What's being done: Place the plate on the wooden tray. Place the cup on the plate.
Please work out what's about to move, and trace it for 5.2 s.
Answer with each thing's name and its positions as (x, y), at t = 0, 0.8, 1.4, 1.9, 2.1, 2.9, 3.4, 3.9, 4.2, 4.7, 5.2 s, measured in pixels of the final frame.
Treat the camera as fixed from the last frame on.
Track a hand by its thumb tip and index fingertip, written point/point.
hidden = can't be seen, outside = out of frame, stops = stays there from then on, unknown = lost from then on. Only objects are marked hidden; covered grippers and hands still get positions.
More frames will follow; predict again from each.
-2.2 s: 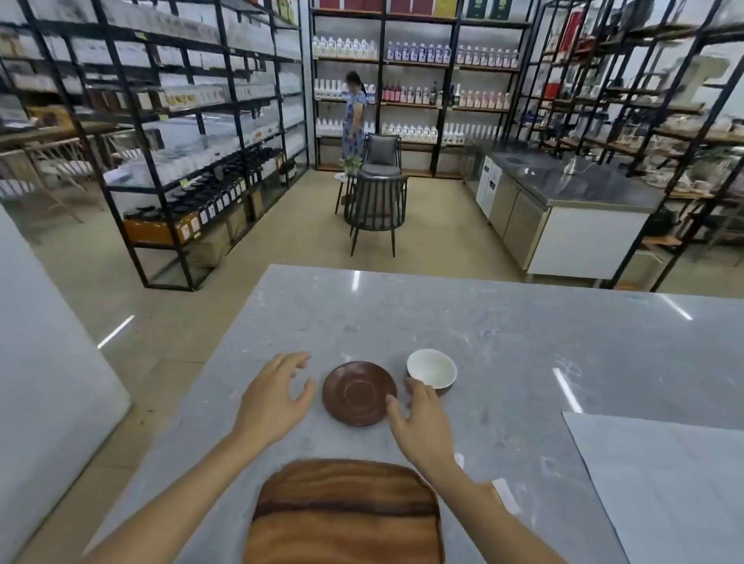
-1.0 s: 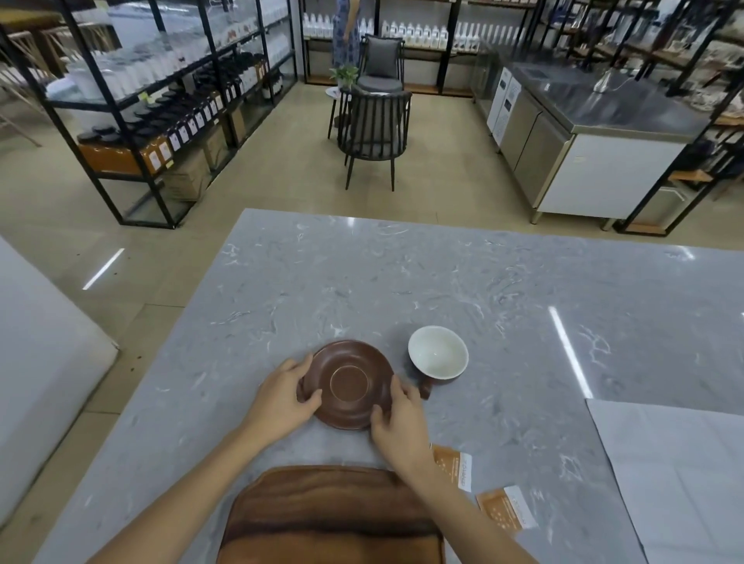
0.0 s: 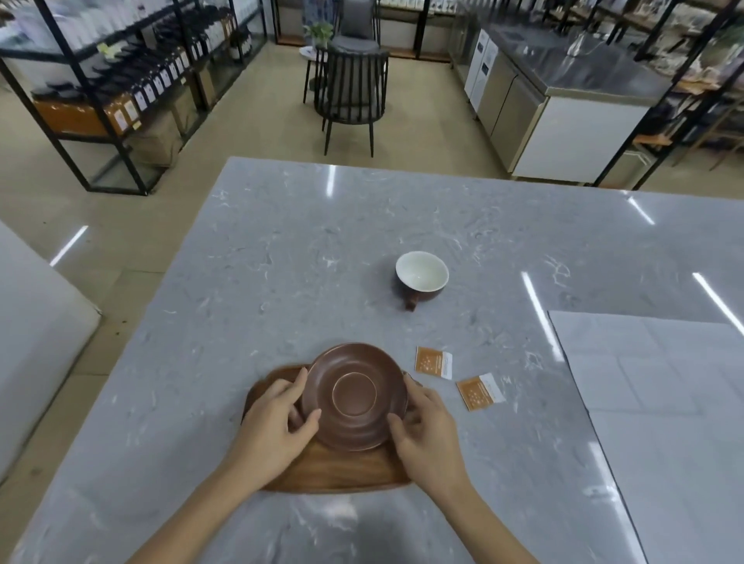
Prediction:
brown saucer plate: (355, 395) (348, 420) stops
brown cup with white interior: (421, 277) (421, 277) (421, 277) (421, 277) (421, 277) (422, 275) (416, 275) (381, 285) (367, 309) (353, 385) (352, 410)
left hand: (318, 411)/(304, 360) (312, 438)/(296, 388) (309, 436)/(302, 395) (338, 338)/(339, 306) (368, 312)/(366, 272) (399, 292)/(417, 255) (399, 296)/(415, 250) (371, 315)/(371, 253) (356, 348)/(359, 273) (338, 434)/(342, 345) (335, 458)/(348, 375)
right hand: (393, 416)/(396, 366) (389, 443)/(391, 396) (389, 444)/(395, 401) (429, 355)/(432, 338) (433, 329)/(436, 319) (412, 302)/(408, 308) (412, 310)/(409, 312) (390, 329)/(389, 331) (378, 361)/(378, 366) (365, 448)/(363, 448) (357, 476)/(354, 469)

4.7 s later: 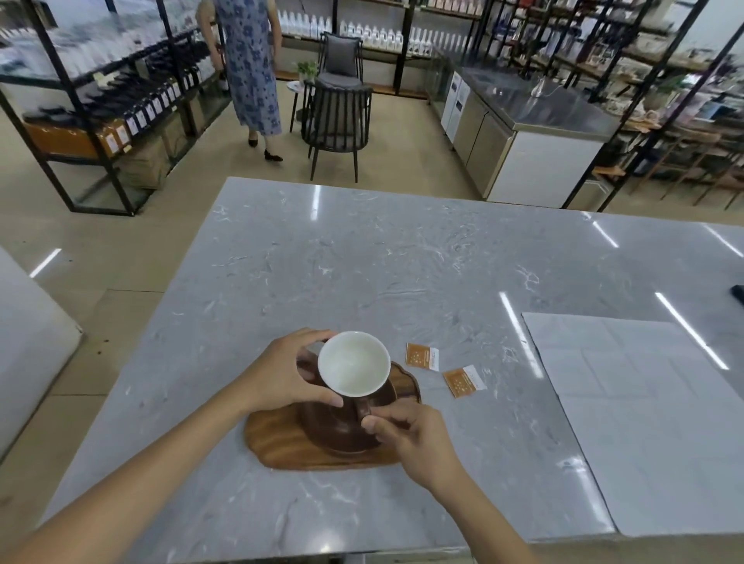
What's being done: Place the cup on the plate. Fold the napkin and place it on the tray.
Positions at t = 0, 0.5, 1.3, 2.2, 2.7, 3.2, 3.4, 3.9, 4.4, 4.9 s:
brown cup with white interior: (355, 366) (353, 390) (352, 392) (356, 388) stops
white cloth napkin: (645, 407) (645, 407) (645, 407) (645, 407) (645, 407) (645, 407) (645, 407) (645, 407) (636, 411) (608, 382)
left hand: (343, 406)/(344, 332) (340, 430)/(349, 359) (338, 423)/(324, 364) (335, 422)/(323, 368) (338, 421)/(324, 366) (328, 406)/(323, 356) (375, 411)/(382, 367) (578, 513)/(584, 464) (653, 521)/(647, 524) (613, 377)/(637, 385)
right hand: (366, 420)/(365, 420) (359, 447)/(357, 441) (380, 418)/(394, 385) (378, 416)/(389, 374) (380, 414)/(389, 371) (412, 437)/(414, 400) (465, 459)/(464, 426) (661, 493)/(645, 473) (719, 544)/(696, 501) outside

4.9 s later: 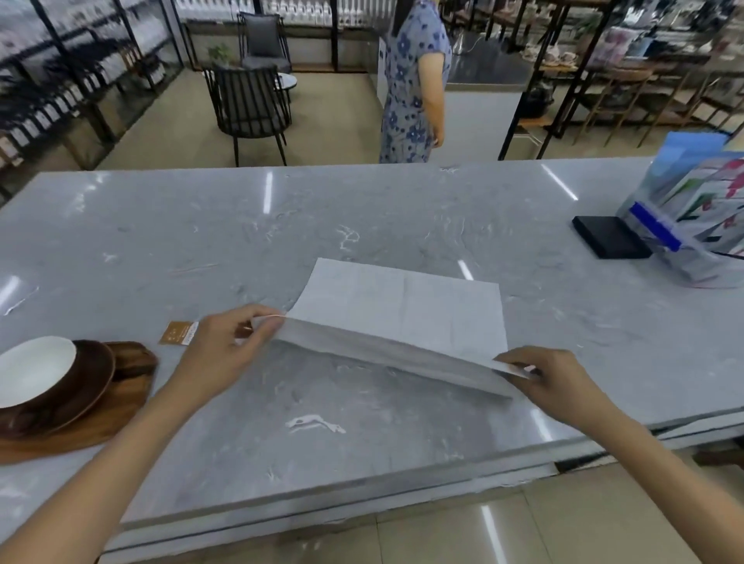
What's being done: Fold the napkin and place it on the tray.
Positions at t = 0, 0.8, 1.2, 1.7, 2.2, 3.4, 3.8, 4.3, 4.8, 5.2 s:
white cloth napkin: (398, 331) (353, 276) (345, 307) (347, 332) (347, 345) (349, 343) (349, 342) (356, 347) (359, 353) (364, 356)
left hand: (277, 323)/(282, 327) (128, 114)/(137, 129) (194, 183)/(201, 182) (203, 288)/(211, 282) (215, 403)/(232, 391) (221, 407)/(229, 395) (223, 407)/(230, 398) (250, 439)/(249, 438) (310, 383)/(315, 372) (337, 371)/(309, 333)
right hand: (503, 373)/(496, 367) (518, 124)/(507, 140) (457, 185)/(458, 206) (460, 272)/(456, 269) (460, 368)/(451, 361) (461, 388)/(452, 381) (460, 394)/(451, 384) (477, 366)/(480, 366) (426, 338)/(433, 321) (339, 363)/(331, 336)

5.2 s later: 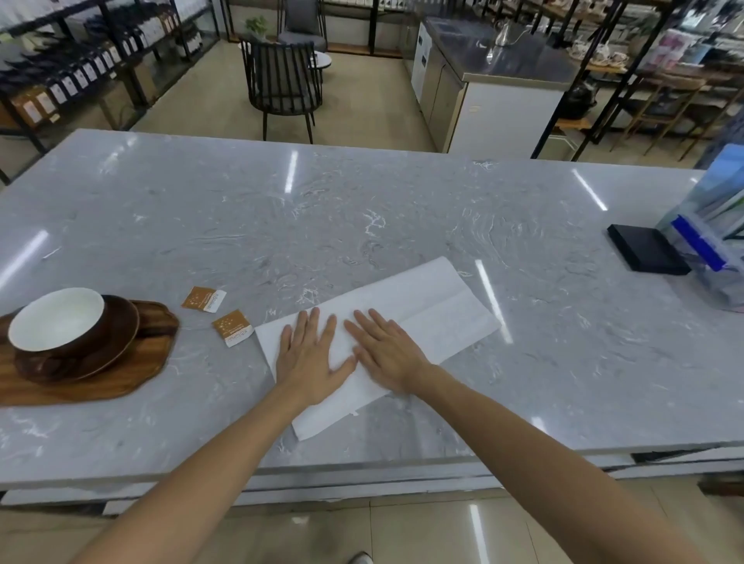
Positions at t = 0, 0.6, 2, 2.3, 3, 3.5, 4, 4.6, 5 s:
white cloth napkin: (378, 343) (370, 345) (383, 363) (399, 346) (402, 393) (400, 379) stops
left hand: (353, 354)/(329, 314) (328, 351)/(320, 319) (278, 421)/(303, 418) (307, 380)/(320, 374) (328, 337)/(335, 334) (365, 309)/(362, 319) (369, 316)/(366, 316) (386, 382)/(386, 358) (368, 399)/(369, 356)
right hand: (356, 346)/(350, 319) (421, 274)/(419, 262) (398, 481)/(387, 465) (445, 432)/(439, 417) (497, 387)/(495, 384) (464, 338)/(463, 340) (464, 349)/(468, 347) (415, 390)/(427, 361) (425, 414)/(451, 379)

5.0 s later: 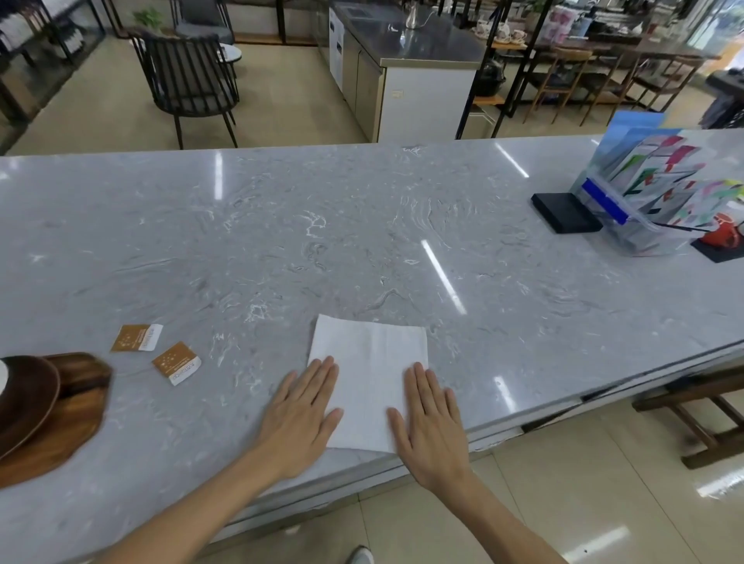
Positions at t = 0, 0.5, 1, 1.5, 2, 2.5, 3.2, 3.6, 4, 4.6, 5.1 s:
white cloth napkin: (366, 381) (359, 391) (351, 400) (355, 374) (324, 399) (328, 424) (325, 425) (320, 422) (316, 400) stops
left hand: (337, 407)/(331, 363) (357, 476)/(364, 426) (375, 427)/(382, 414) (284, 371)/(285, 354) (264, 359)/(270, 345) (260, 446)/(270, 442) (291, 430)/(295, 403) (282, 439)/(279, 392) (313, 455)/(318, 437) (291, 351)/(291, 327) (286, 351)/(291, 341)
right hand: (396, 408)/(415, 368) (427, 459)/(411, 434) (390, 426)/(394, 387) (422, 363)/(421, 354) (373, 342)/(374, 340) (386, 417)/(382, 411) (365, 410)/(361, 385) (360, 408)/(362, 366) (317, 352)/(325, 304) (331, 348)/(335, 323) (339, 339)/(327, 327)

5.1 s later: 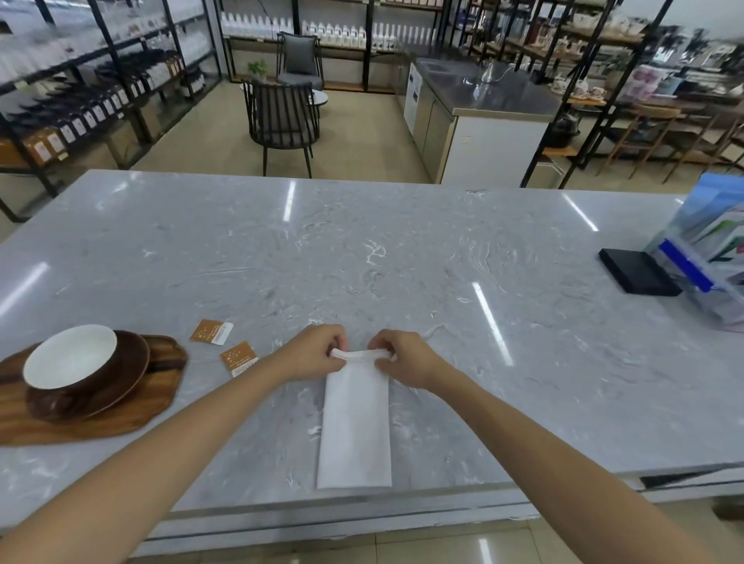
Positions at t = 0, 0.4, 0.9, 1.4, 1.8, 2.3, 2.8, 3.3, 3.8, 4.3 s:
white cloth napkin: (356, 417) (355, 444) (353, 445) (352, 446) (352, 450) (352, 454) (351, 454) (351, 384) (353, 430) (349, 421)
left hand: (336, 365)/(342, 357) (331, 418)/(351, 393) (342, 476)/(346, 438) (336, 486)/(340, 462) (331, 491)/(340, 465) (342, 460)/(339, 410) (340, 456)/(338, 401) (332, 395)/(336, 383) (331, 454)/(343, 442) (324, 416)/(324, 397)
right hand: (386, 363)/(376, 350) (388, 423)/(378, 406) (380, 469)/(363, 447) (365, 488)/(356, 466) (371, 504)/(358, 468) (365, 449)/(367, 408) (360, 448)/(366, 402) (374, 396)/(371, 383) (379, 455)/(370, 436) (376, 413)/(371, 391)

